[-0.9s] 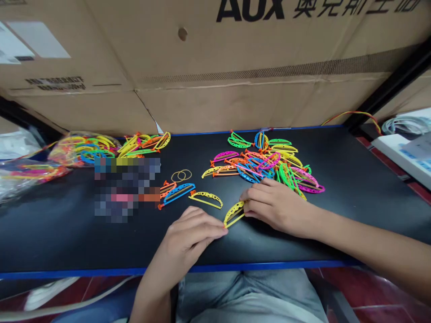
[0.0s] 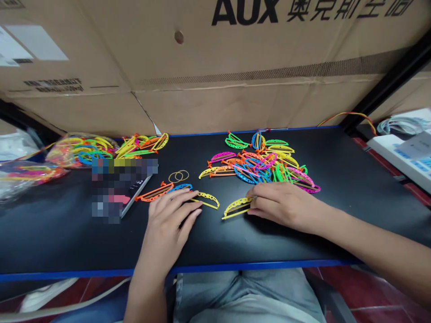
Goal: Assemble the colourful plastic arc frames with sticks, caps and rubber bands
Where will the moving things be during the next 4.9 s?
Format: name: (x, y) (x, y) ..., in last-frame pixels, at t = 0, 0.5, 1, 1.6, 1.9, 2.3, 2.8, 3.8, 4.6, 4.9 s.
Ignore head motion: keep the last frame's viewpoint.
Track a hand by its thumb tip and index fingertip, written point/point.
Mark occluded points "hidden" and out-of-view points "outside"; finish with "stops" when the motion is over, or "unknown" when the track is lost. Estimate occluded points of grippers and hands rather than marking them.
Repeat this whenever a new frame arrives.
yellow plastic arc frame: (236, 208) (233, 221) (229, 212) (228, 225) (223, 218) (221, 210) (221, 210) (225, 238) (238, 224) (237, 225)
yellow plastic arc frame: (207, 200) (207, 200) (207, 200) (207, 200) (207, 200) (207, 200) (207, 200) (206, 214) (212, 204) (212, 204)
blue plastic arc frame: (179, 188) (179, 188) (179, 188) (179, 188) (179, 188) (179, 188) (179, 188) (193, 195) (183, 198) (183, 198)
thin tan rubber band: (237, 210) (235, 223) (235, 212) (234, 222) (263, 188) hidden hidden (178, 175) stops
left hand: (198, 210)/(204, 207) (224, 230)/(230, 230) (207, 214)/(211, 219) (222, 224)/(221, 219) (216, 216)/(216, 208) (234, 231)/(241, 236) (185, 187)/(182, 174) (194, 200)/(196, 202) (198, 221)/(206, 225) (178, 184)/(180, 182)
right hand: (249, 213)/(252, 212) (234, 230)/(242, 222) (239, 225)/(248, 212) (234, 224)/(236, 227) (252, 186)/(253, 191) (236, 228)/(239, 232) (238, 226)/(231, 207) (229, 246)/(212, 224) (232, 237)/(219, 208) (232, 235)/(221, 208)

